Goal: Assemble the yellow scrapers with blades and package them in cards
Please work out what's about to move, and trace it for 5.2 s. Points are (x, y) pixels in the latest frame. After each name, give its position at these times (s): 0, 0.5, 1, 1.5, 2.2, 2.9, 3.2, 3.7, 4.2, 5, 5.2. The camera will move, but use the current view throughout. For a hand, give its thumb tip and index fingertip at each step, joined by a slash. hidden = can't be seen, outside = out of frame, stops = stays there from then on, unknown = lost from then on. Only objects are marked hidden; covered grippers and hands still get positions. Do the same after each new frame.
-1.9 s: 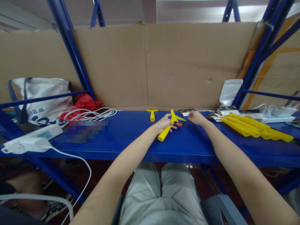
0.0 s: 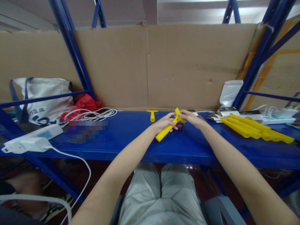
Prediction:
yellow T-shaped scraper: (168, 128) (168, 127) (164, 123) (163, 122) (164, 127) (166, 128) (165, 127) (165, 127) (166, 128) (164, 127) (163, 127)
red and black screwdriver: (179, 126) (179, 126) (172, 125) (174, 117) (191, 106) (192, 106) (192, 106) (192, 106) (192, 106) (187, 105) (185, 105)
left hand: (177, 124)/(178, 113) (176, 121)/(177, 111) (166, 118)/(162, 110) (166, 116)/(162, 109) (168, 122)/(167, 114) (171, 123)/(170, 116) (171, 122)/(170, 116) (170, 122)/(171, 116) (171, 123)/(170, 116) (169, 122)/(168, 115) (167, 121)/(167, 115)
right hand: (177, 113)/(177, 115) (177, 112)/(176, 110) (176, 124)/(178, 124) (179, 114)/(183, 117) (202, 94)/(202, 99) (205, 94)/(202, 97) (205, 94)/(202, 98) (207, 94)/(203, 98) (206, 94)/(202, 97) (199, 95)/(198, 98) (197, 96)/(197, 100)

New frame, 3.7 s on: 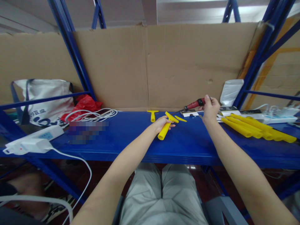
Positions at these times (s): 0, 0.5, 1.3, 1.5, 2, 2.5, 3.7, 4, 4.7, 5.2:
red and black screwdriver: (193, 106) (193, 106) (188, 105) (185, 105) (188, 106) (188, 106) (187, 105) (188, 105) (187, 105) (188, 107)
right hand: (207, 93)/(203, 97) (207, 94)/(203, 97) (199, 95)/(198, 98) (197, 96)/(197, 100) (199, 95)/(199, 101) (198, 97)/(202, 102) (199, 96)/(197, 101) (198, 96)/(201, 102) (198, 96)/(199, 101) (200, 95)/(199, 102)

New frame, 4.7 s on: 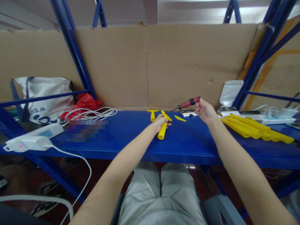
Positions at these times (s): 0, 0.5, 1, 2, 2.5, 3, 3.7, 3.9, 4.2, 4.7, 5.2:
red and black screwdriver: (187, 104) (188, 107) (188, 106) (187, 105) (188, 106) (189, 108) (191, 108) (191, 108) (191, 108) (192, 109) (188, 114)
right hand: (198, 96)/(199, 101) (200, 95)/(198, 102) (199, 96)/(201, 103) (199, 95)/(202, 103) (199, 96)/(203, 104) (198, 97)/(203, 105) (198, 98)/(203, 104) (198, 98)/(203, 104) (199, 99)/(203, 105) (200, 100)/(204, 106) (195, 104)/(200, 107)

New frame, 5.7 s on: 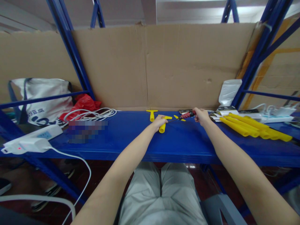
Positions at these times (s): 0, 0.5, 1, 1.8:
red and black screwdriver: (187, 115) (187, 121) stops
left hand: (167, 122)/(166, 116) (170, 128)/(171, 123) (170, 127)/(170, 121) (169, 125)/(171, 119)
right hand: (193, 109)/(196, 110) (194, 115)/(196, 119) (192, 117)/(191, 117) (183, 116)/(186, 114)

